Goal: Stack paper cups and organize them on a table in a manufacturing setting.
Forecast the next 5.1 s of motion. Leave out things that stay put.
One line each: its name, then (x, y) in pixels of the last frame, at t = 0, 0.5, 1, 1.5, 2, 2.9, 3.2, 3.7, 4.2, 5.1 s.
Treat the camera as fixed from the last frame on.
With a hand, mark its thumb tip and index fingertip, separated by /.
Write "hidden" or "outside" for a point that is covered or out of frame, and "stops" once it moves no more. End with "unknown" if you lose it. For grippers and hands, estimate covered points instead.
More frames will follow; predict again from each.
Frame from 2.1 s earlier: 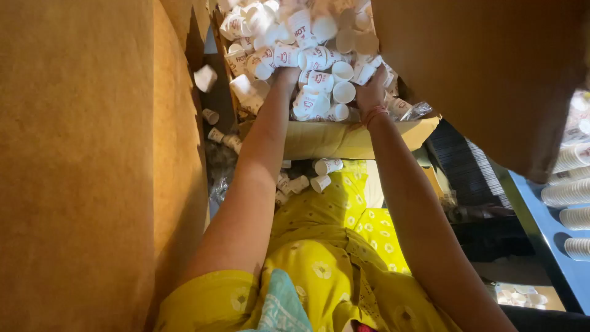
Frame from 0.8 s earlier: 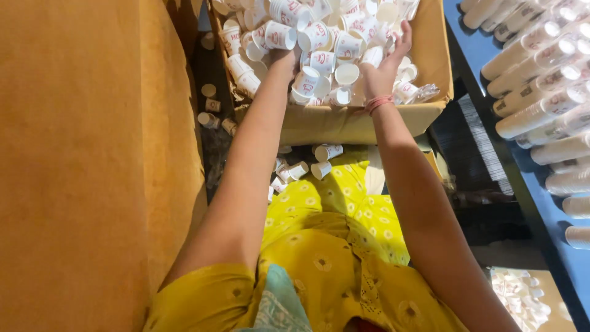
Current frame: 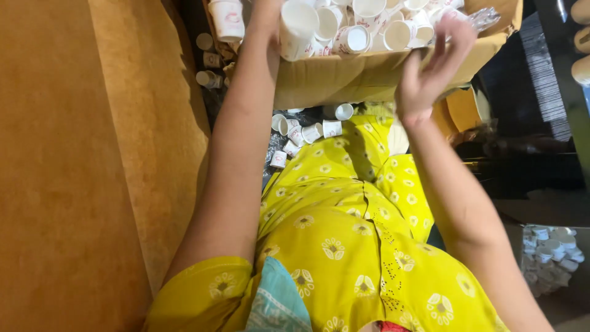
right hand: (415, 55)/(438, 25) (351, 135)/(353, 120) (410, 117)/(404, 111) (384, 79)/(383, 57) (375, 0)/outside (364, 19)/outside (382, 1)/outside (381, 2)/outside (316, 68)/(322, 35) (374, 58)/(376, 20)

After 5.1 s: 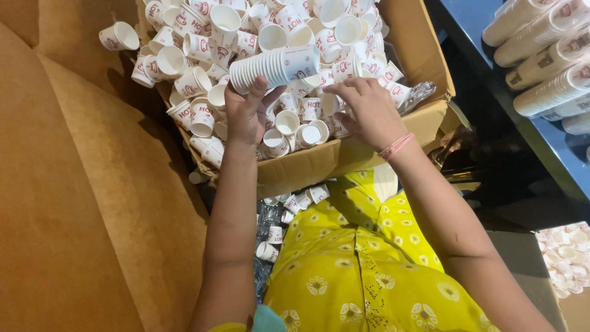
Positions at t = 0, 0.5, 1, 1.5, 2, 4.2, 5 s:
long stack of paper cups: (274, 69) (276, 73) (290, 84) (306, 99) (342, 107) hidden hidden
white paper cup: hidden (342, 95) (355, 93) (340, 105) hidden hidden hidden
white paper cup: (318, 193) (318, 193) (318, 193) (318, 193) (318, 193) (318, 193) (312, 174)
left hand: (260, 78)/(261, 62) (263, 83)/(262, 67) (281, 93)/(276, 75) (300, 113)/(292, 85) (312, 153)/(323, 133) (306, 148)/(309, 141) (303, 181)/(301, 170)
right hand: (337, 118)/(328, 88) (358, 110)/(357, 81) (344, 107)/(367, 65) (331, 122)/(338, 89) (351, 100)/(381, 70) (545, 194)/(535, 197) (331, 170)/(320, 163)

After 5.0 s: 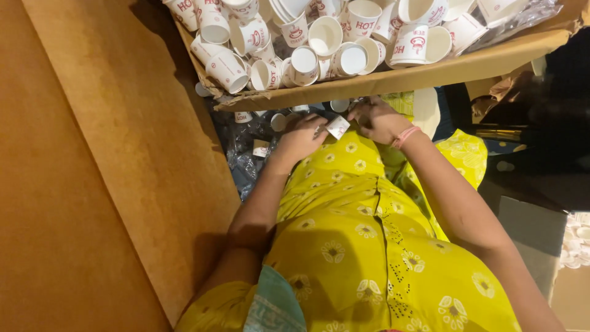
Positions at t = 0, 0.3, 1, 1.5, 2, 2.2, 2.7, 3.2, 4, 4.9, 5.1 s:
stack of paper cups: hidden hidden (383, 124) (402, 122) (405, 125) (400, 126) (403, 139) (381, 135) (357, 112) (338, 111) (333, 115)
white paper cup: (337, 127) (339, 132) (372, 129) hidden hidden hidden hidden hidden hidden hidden hidden
white paper cup: (339, 104) (339, 104) (339, 104) (340, 108) (340, 113) (352, 133) (371, 145) hidden hidden hidden hidden
left hand: (326, 134)/(326, 121) (336, 142)/(334, 118) (379, 142)/(368, 109) (354, 111)/(354, 98) (346, 119)/(343, 115) (370, 135)/(361, 130) (393, 159)/(379, 96) (347, 133)/(344, 121) (346, 141)/(338, 106) (292, 144)/(282, 122) (292, 156)/(287, 140)
right hand: (361, 129)/(351, 117) (354, 135)/(348, 126) (381, 129)/(383, 108) (386, 134)/(408, 105) (390, 136)/(413, 110) (391, 141)/(417, 113) (410, 147)/(410, 114) (387, 143)/(399, 109) (374, 124)/(376, 106) (341, 123)/(339, 116) (340, 114)/(336, 109)

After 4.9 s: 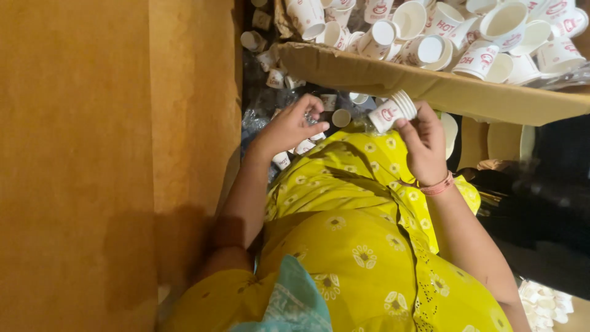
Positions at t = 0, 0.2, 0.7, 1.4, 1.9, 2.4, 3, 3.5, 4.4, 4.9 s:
stack of paper cups: (392, 112) (379, 115) (371, 96) (367, 104) (358, 111) (363, 114) (355, 131) (355, 132) (364, 127) (376, 126)
white paper cup: hidden (314, 134) (341, 133) hidden hidden hidden hidden hidden hidden hidden
short stack of paper cups: hidden hidden hidden (293, 148) (304, 124) (329, 129) (341, 138) (342, 138) hidden hidden
left hand: (328, 132)/(322, 107) (310, 145)/(309, 128) (337, 133)/(327, 125) (296, 144)/(285, 122) (310, 125)/(298, 117) (344, 145)/(340, 107) (356, 157)/(349, 89) (352, 156)/(351, 92) (350, 155)/(338, 76) (293, 120)/(277, 108)
right hand: (391, 125)/(391, 117) (387, 116)/(385, 110) (375, 110)/(376, 105) (364, 115)/(364, 109) (360, 123)/(361, 117) (371, 128)/(372, 119) (368, 142)/(372, 128) (358, 151)/(369, 133) (361, 149)/(367, 128) (376, 140)/(378, 125)

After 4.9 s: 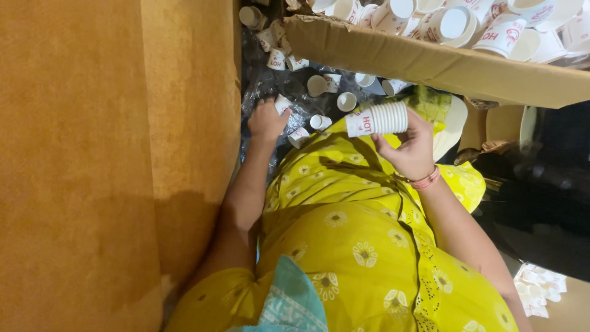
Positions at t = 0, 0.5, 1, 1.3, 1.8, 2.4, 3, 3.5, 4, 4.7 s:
stack of paper cups: (377, 120) (375, 113) (375, 113) (405, 102) (394, 113) (377, 116) (387, 114) (401, 118) (405, 118) (418, 129)
white paper cup: (282, 104) (304, 103) (352, 121) hidden hidden hidden hidden hidden hidden hidden
white paper cup: (320, 122) (320, 122) (320, 122) (320, 122) (319, 110) (354, 117) hidden hidden hidden hidden
white paper cup: (298, 137) (298, 137) (298, 137) (298, 137) (298, 137) (296, 135) (296, 134) (358, 101) (403, 120) hidden
white paper cup: (316, 86) (316, 86) (316, 86) (316, 86) (316, 86) (316, 86) (316, 86) (316, 86) (316, 86) (318, 105)
left hand: (290, 112)/(273, 100) (312, 121)/(290, 96) (364, 142)/(353, 92) (320, 136)/(326, 114) (322, 118)/(318, 101) (360, 118)/(362, 100) (293, 142)/(294, 129) (336, 115)/(351, 84) (398, 139)/(400, 97) (321, 108)/(315, 100)
right hand: (376, 135)/(379, 119) (370, 131)/(374, 115) (361, 136)/(374, 103) (393, 114)/(410, 94) (384, 126)/(397, 108) (363, 138)/(379, 113) (377, 129)/(392, 109) (384, 135)/(407, 114) (414, 128)/(417, 103) (418, 135)/(427, 123)

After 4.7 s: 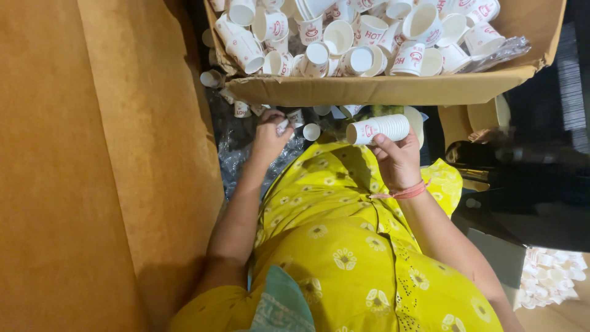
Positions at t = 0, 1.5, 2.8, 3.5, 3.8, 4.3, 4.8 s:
stack of paper cups: (378, 130) (394, 138) (403, 143) (378, 157) (387, 148) (396, 150) (390, 154)
left hand: (292, 126)/(286, 120) (321, 141)/(314, 129) (304, 122)/(294, 104) (366, 176)/(378, 117) (384, 171)/(378, 110) (349, 135)/(349, 124) (322, 124)/(318, 116)
right hand: (379, 136)/(385, 122) (382, 150)/(402, 130) (395, 151)/(417, 136) (372, 170)/(397, 148) (362, 174)/(389, 144) (402, 152)/(411, 129) (396, 156)/(407, 135)

